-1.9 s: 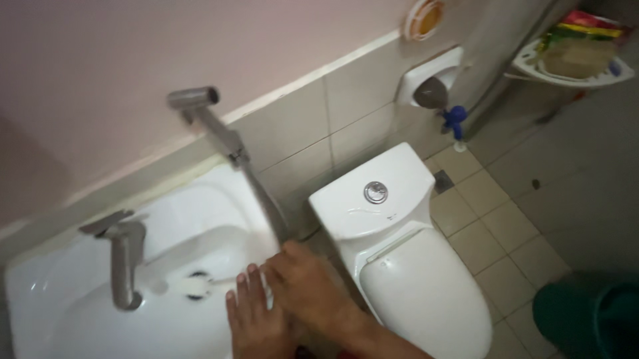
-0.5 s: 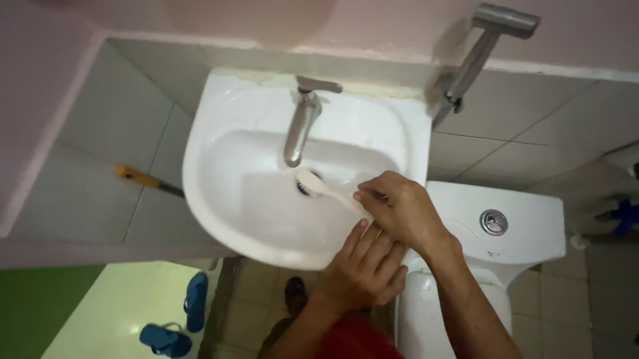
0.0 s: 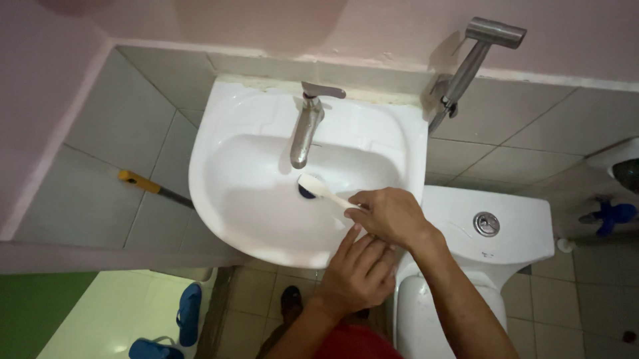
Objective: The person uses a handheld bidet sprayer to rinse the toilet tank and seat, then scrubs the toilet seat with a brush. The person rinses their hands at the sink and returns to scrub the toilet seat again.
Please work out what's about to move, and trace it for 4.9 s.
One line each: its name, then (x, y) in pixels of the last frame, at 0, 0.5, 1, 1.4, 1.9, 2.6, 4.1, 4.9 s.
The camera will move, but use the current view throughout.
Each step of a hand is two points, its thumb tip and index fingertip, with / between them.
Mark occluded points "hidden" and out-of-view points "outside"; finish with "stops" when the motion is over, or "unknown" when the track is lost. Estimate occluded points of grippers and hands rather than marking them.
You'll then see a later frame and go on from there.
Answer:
white scrub brush: (330, 195) (354, 186) (369, 185) (316, 181) (286, 206) (326, 211) outside outside
left hand: (390, 268)/(390, 249) (381, 267)/(379, 248) (380, 266)/(375, 241) (281, 244)/(262, 216) (301, 257)/(286, 218) (292, 241)/(278, 213) outside outside
right hand: (351, 213)/(357, 204) (391, 217)/(391, 202) (406, 218)/(401, 198) (347, 201)/(340, 187) (312, 224)/(317, 215) (344, 245)/(347, 231) outside outside

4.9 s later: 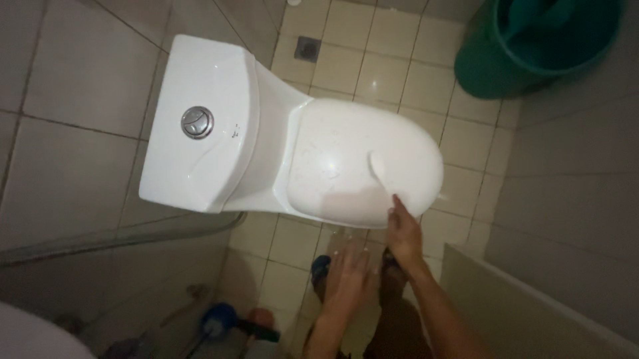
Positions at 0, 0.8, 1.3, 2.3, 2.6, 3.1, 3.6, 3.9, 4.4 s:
white scrub brush: (384, 179) (384, 148) (351, 136) (371, 119) (328, 113) (332, 143) (411, 169) (396, 187) (304, 178)
left hand: (375, 270)/(365, 250) (347, 278)/(342, 260) (351, 278)/(346, 259) (347, 290)/(344, 272) (341, 286)/(335, 268) (344, 258)/(341, 241) (412, 259)/(402, 235) (419, 272)/(410, 238) (342, 252)/(331, 226)
right hand: (391, 210)/(395, 195) (382, 177)/(392, 165) (361, 161)/(363, 146) (376, 140)/(381, 129) (334, 138)/(338, 124) (340, 174)/(343, 156) (411, 199)/(417, 188) (392, 220)/(401, 205) (311, 207)/(319, 192)

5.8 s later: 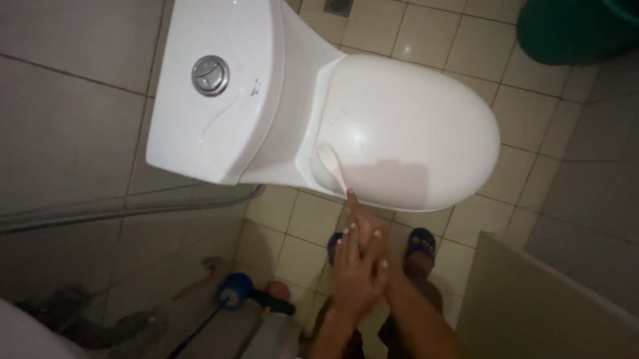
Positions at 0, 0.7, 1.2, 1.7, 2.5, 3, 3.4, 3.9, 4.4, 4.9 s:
white scrub brush: (336, 171) (475, 138) (505, 156) (486, 228) (497, 147) (503, 109) (477, 76) (412, 63) (377, 125) (489, 143)
left hand: (383, 260)/(375, 230) (496, 239)/(496, 207) (505, 255)/(513, 227) (460, 312)/(466, 292) (510, 240)/(513, 209) (518, 187)/(503, 163) (452, 207)/(435, 187) (435, 215)/(417, 197) (421, 230)/(412, 211) (454, 242)/(437, 222)
right hand: (343, 218)/(347, 194) (468, 184)/(474, 168) (511, 206)/(497, 180) (464, 261)/(461, 245) (492, 175)/(484, 169) (521, 123)/(517, 118) (485, 94)/(487, 82) (419, 113)/(419, 80) (390, 162)/(391, 141) (488, 179)/(496, 162)

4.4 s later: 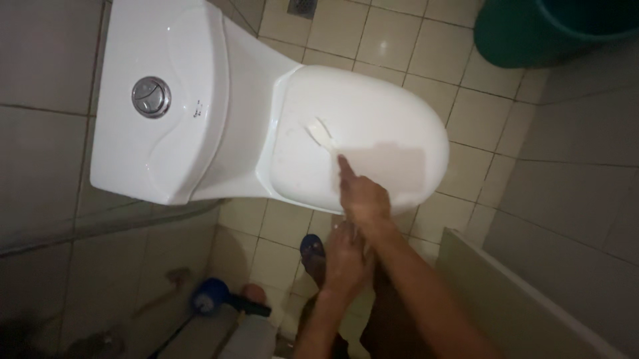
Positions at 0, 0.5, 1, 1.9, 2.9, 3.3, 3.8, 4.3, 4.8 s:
white scrub brush: (327, 142) (438, 154) (415, 128) (362, 143) (322, 150) (291, 170) (346, 167) (412, 171) (323, 171)
left hand: (373, 244)/(366, 225) (402, 257)/(388, 236) (385, 257)/(373, 237) (345, 247)/(337, 227) (341, 238)/(326, 208) (319, 248)/(299, 216) (375, 252)/(356, 219) (422, 255)/(410, 216) (350, 249)/(329, 220)
right hand: (342, 178)/(343, 156) (438, 190)/(446, 172) (409, 171)/(421, 149) (365, 183)/(373, 159) (326, 194)/(334, 169) (298, 215)/(305, 185) (353, 215)/(361, 190) (406, 228)/(415, 206) (332, 209)/(339, 190)

